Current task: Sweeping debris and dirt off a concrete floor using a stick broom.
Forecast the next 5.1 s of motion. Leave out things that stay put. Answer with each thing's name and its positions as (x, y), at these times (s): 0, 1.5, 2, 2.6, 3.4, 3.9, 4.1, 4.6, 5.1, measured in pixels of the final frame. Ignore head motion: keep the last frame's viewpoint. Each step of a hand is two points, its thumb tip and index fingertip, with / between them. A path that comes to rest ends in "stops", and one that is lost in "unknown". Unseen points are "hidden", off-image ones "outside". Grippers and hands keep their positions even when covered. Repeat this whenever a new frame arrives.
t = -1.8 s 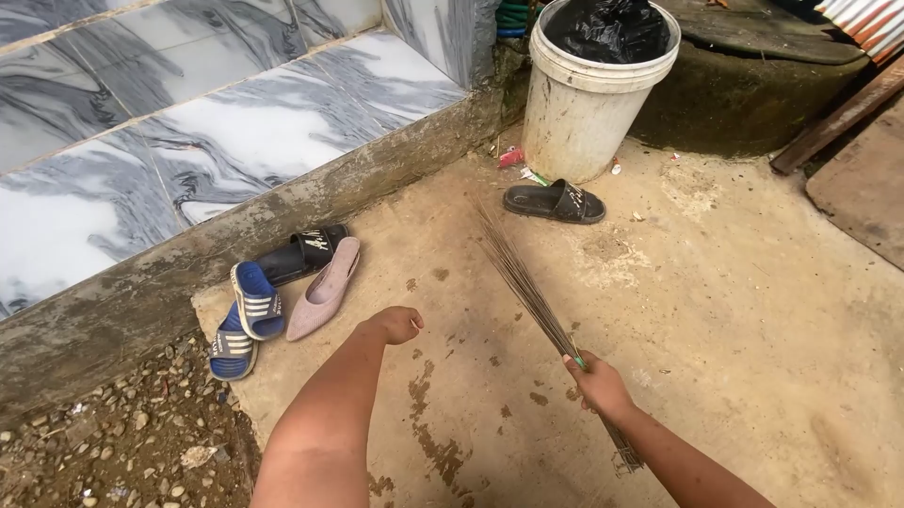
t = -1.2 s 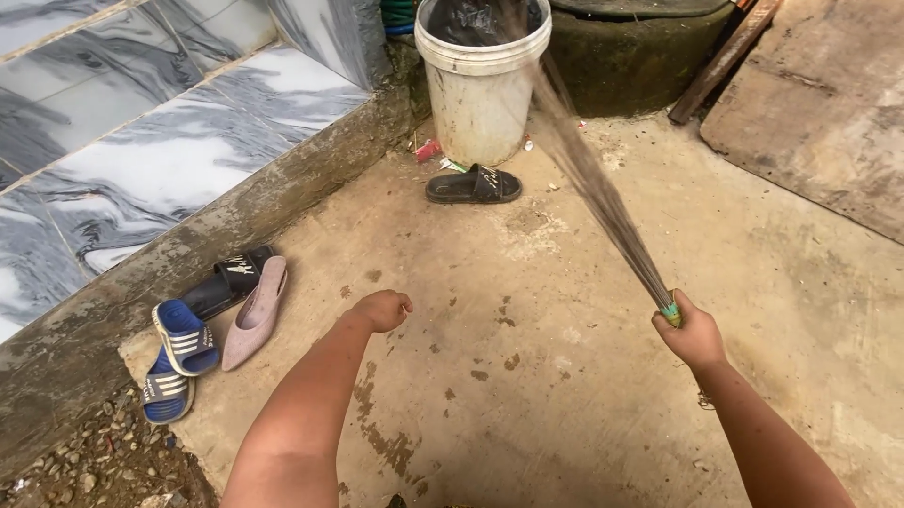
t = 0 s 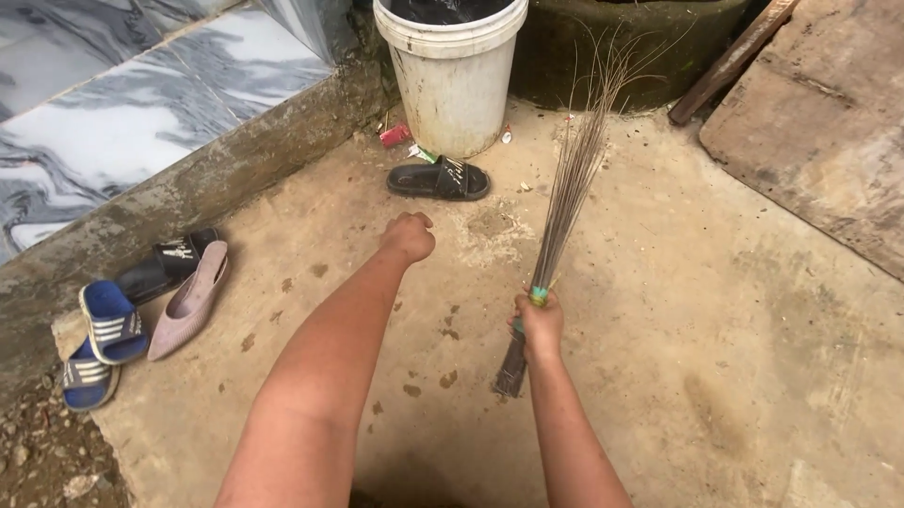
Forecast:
stick broom: (551, 247) (544, 309) (545, 284) (381, 249) (434, 283) (368, 215) (360, 217) (324, 247) (387, 252)
black slide sandal with white lettering: (438, 181) (458, 230) (419, 225) (236, 227) (252, 241) stops
red wrapper: (395, 135) (395, 135) (395, 135) (395, 135) (339, 112) (213, 55) stops
green and white wrapper: (422, 154) (422, 154) (422, 154) (422, 154) (338, 103) (194, 44) stops
thin yellow stick: hidden (382, 116) (382, 116) (382, 116) (382, 116) (357, 124) (345, 127) (312, 137) (337, 142)
left hand: (423, 233)/(427, 225) (470, 212)/(472, 216) (411, 201)/(411, 208) (212, 208)/(217, 210) (381, 234)/(390, 227) (325, 242)/(332, 238) (308, 241)/(316, 238) (328, 238)/(335, 234) (329, 240)/(337, 236)
right hand: (518, 300)/(525, 291) (520, 355)/(524, 347) (528, 362)/(540, 350) (373, 280)/(396, 259) (436, 322)/(451, 306) (357, 229)/(380, 222) (352, 233)/(373, 230) (314, 271)/(338, 254) (378, 270)/(400, 261)

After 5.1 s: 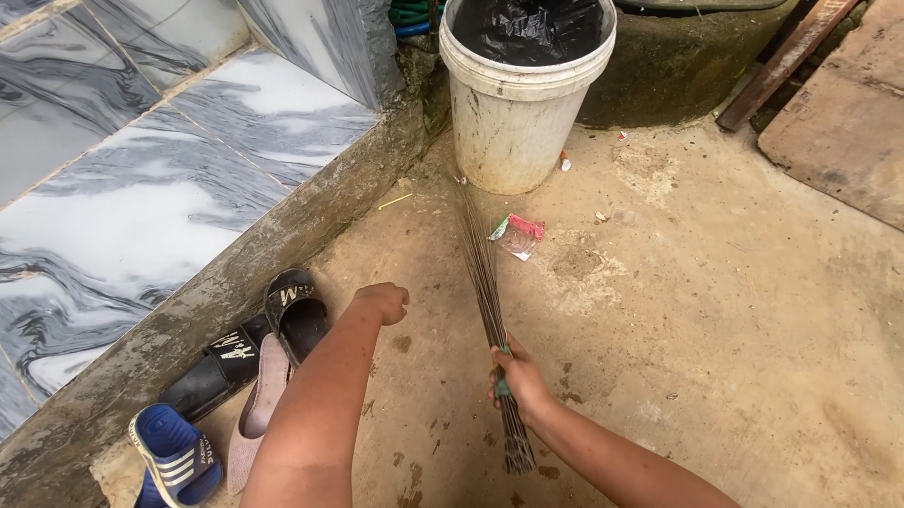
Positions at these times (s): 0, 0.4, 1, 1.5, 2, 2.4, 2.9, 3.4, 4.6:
stick broom: (493, 325) (452, 356) (502, 377) (672, 382) (578, 370) (539, 333) (765, 389) (709, 448) (613, 358)
red wrapper: (525, 226) (525, 226) (525, 226) (609, 228) (715, 235) stops
green and white wrapper: (499, 229) (499, 229) (499, 229) (587, 231) (731, 250) stops
thin yellow stick: (395, 200) (395, 200) (440, 219) (459, 196) (459, 196) (457, 199) (601, 216) (746, 199) (746, 199)
left hand: (403, 311)/(406, 302) (404, 307)/(396, 316) (425, 308)/(416, 316) (456, 309)/(441, 313) (479, 320)/(460, 321) (452, 329)/(442, 321) (499, 319)/(482, 321) (528, 331)/(516, 325) (547, 364)/(547, 376)
right hand: (495, 350)/(505, 330) (465, 385)/(466, 359) (514, 419)/(518, 389) (697, 434)/(695, 399) (609, 419)/(598, 381) (555, 359)/(550, 346) (801, 434)/(791, 402) (763, 505)/(742, 462) (662, 391)/(635, 357)

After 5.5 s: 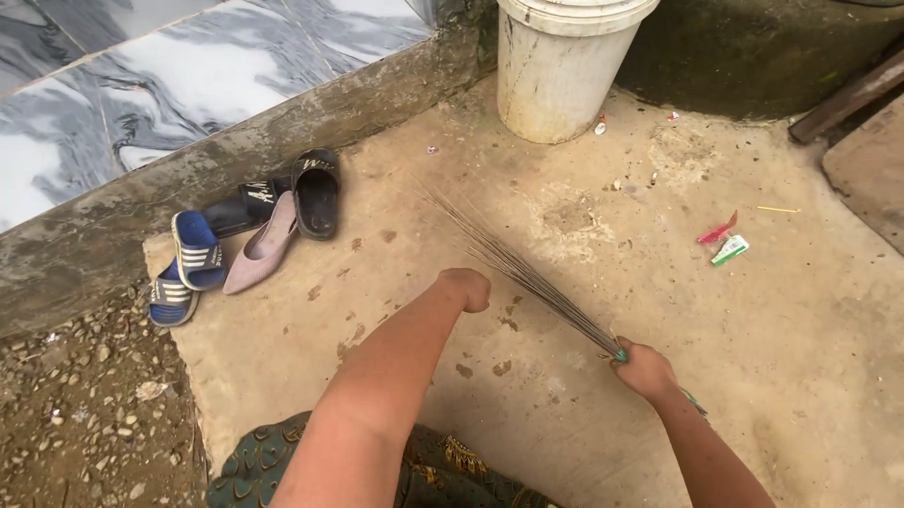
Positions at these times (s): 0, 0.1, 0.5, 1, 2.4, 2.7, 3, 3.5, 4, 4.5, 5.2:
stick broom: (576, 316) (551, 307) (456, 271) (464, 374) (585, 367) (648, 418) (619, 454) outside outside (636, 340) (574, 221)
left hand: (482, 306)/(476, 303) (482, 302)/(475, 300) (438, 284)/(439, 288) (362, 164)/(374, 157) (576, 275)/(588, 275) (649, 307)/(668, 305) (696, 353)/(720, 357) (665, 325)/(686, 328) (616, 295)/(635, 303) (539, 275)/(548, 256) (572, 314)/(546, 300)
right hand: (620, 364)/(613, 343) (586, 355)/(585, 336) (454, 311)/(467, 291) (489, 420)/(488, 384) (569, 424)/(594, 407) (641, 486)/(670, 464) outside outside outside (621, 388)/(644, 363) (552, 267)/(576, 252)

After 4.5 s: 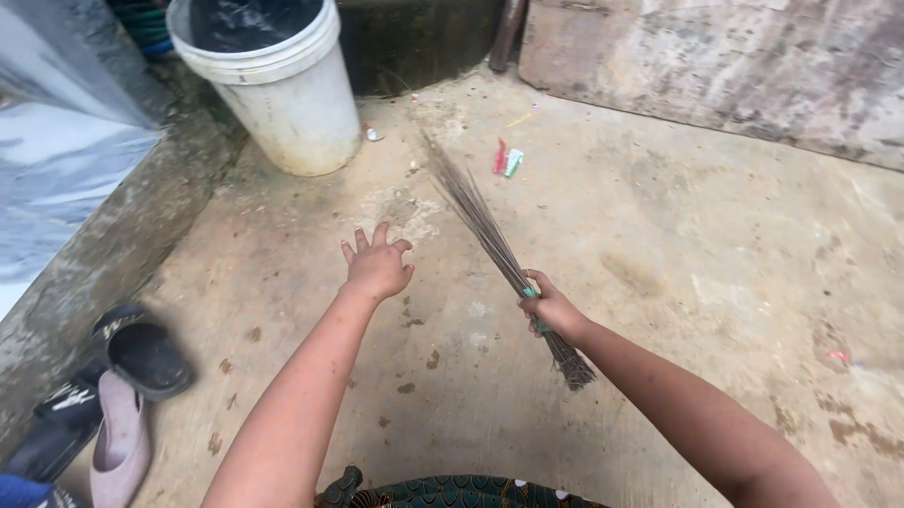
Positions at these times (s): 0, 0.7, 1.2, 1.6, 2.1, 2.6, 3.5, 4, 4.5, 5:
stick broom: (506, 264) (406, 211) (405, 220) (433, 216) (425, 243) (432, 227) (505, 269) (508, 253) (519, 261) (552, 242)
small orange and white wrapper: (370, 133) hidden hidden (366, 122) (359, 136) (394, 132) (501, 136) (536, 117) stops
left hand: (410, 268)/(406, 250) (452, 276)/(429, 283) (441, 281)/(427, 285) (407, 256)/(406, 253) (396, 249)/(396, 243) (373, 248)/(374, 241) (405, 241)/(407, 232) (418, 241)/(419, 232) (432, 240)/(433, 231) (429, 236)/(431, 228)
right hand: (520, 302)/(521, 275) (415, 255)/(424, 233) (418, 268)/(429, 242) (448, 265)/(464, 244) (442, 294)/(451, 264) (445, 272)/(459, 257) (510, 331)/(529, 303) (510, 305)/(528, 283) (526, 319)/(541, 290) (564, 304)/(575, 271)

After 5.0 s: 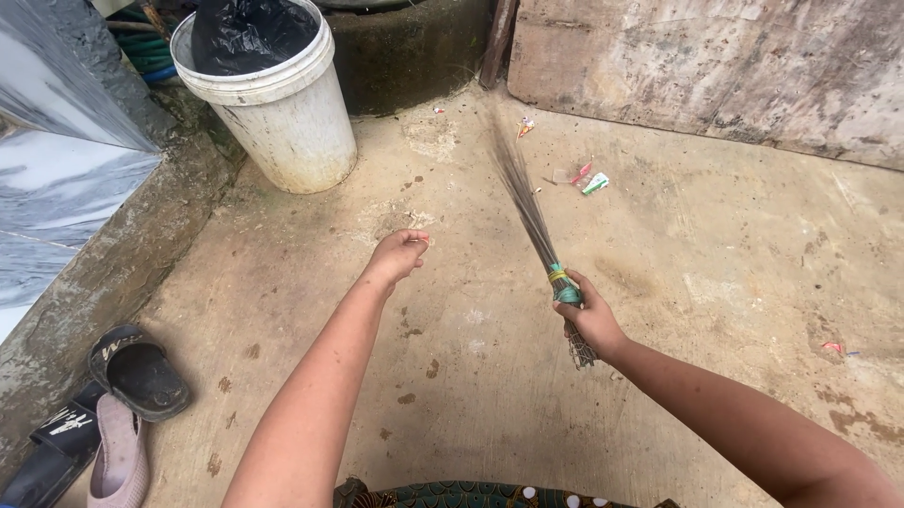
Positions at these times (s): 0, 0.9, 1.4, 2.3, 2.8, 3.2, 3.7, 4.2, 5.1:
stick broom: (544, 244) (547, 273) (567, 294) (526, 235) (535, 208) (568, 222) (580, 263) (555, 302) (604, 274)
red wrapper: (581, 174) (581, 174) (581, 174) (581, 174) (581, 174) (583, 175) (586, 177) (696, 178) (696, 178)
green and white wrapper: (595, 183) (595, 183) (595, 183) (595, 183) (595, 183) (595, 183) (596, 183) (733, 199) (733, 199)
thin yellow stick: hidden hidden hidden hidden hidden (614, 154) (666, 150) stops
small orange and white wrapper: (525, 126) (525, 126) (525, 126) (525, 126) (525, 126) (632, 145) (710, 156) stops
left hand: (424, 244)/(425, 237) (401, 246)/(401, 236) (431, 249)/(435, 239) (439, 260)/(442, 251) (448, 264)/(450, 256) (472, 263)/(476, 257) (475, 261)/(481, 253) (487, 261)/(491, 254) (503, 260)/(507, 252)
right hand: (558, 305)/(568, 272) (585, 324)/(581, 290) (591, 361)/(593, 321) (545, 293)/(545, 257) (532, 249)/(544, 230) (544, 273)/(563, 250) (566, 318)/(583, 294) (568, 373)/(573, 339) (606, 333)/(616, 305)

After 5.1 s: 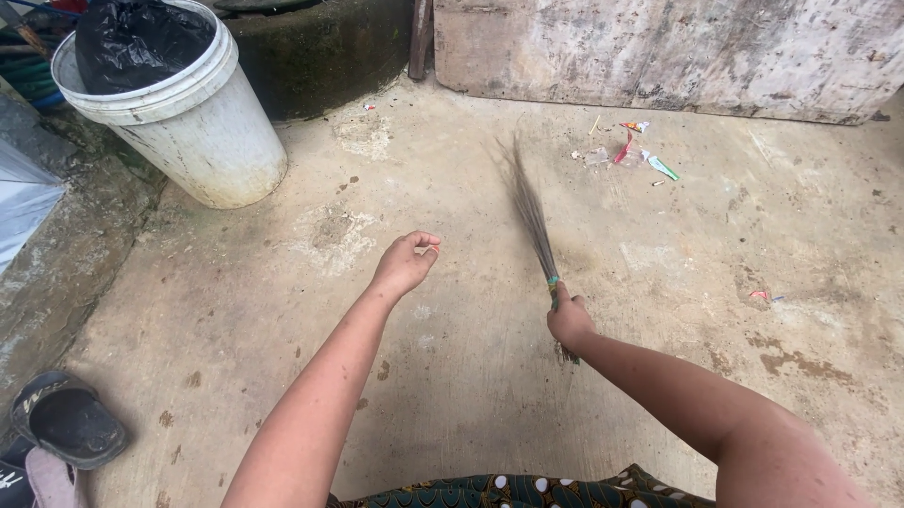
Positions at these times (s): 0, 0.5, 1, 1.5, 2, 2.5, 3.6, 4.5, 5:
stick broom: (544, 254) (514, 251) (564, 242) (542, 247) (576, 228) (555, 223) (443, 129) (472, 101) (477, 178)
left hand: (436, 253)/(440, 245) (439, 255)/(444, 247) (447, 257)/(452, 249) (452, 256)/(456, 249) (461, 257)/(466, 250) (487, 261)/(491, 254) (473, 159)/(472, 161) (491, 136)/(489, 143) (490, 196)/(485, 208)
right hand: (551, 312)/(559, 283) (535, 318)/(534, 284) (567, 300)/(577, 272) (562, 308)/(563, 278) (576, 291)/(586, 260) (565, 286)/(569, 253) (549, 236)/(508, 234) (531, 200)/(498, 206) (473, 246)/(480, 234)

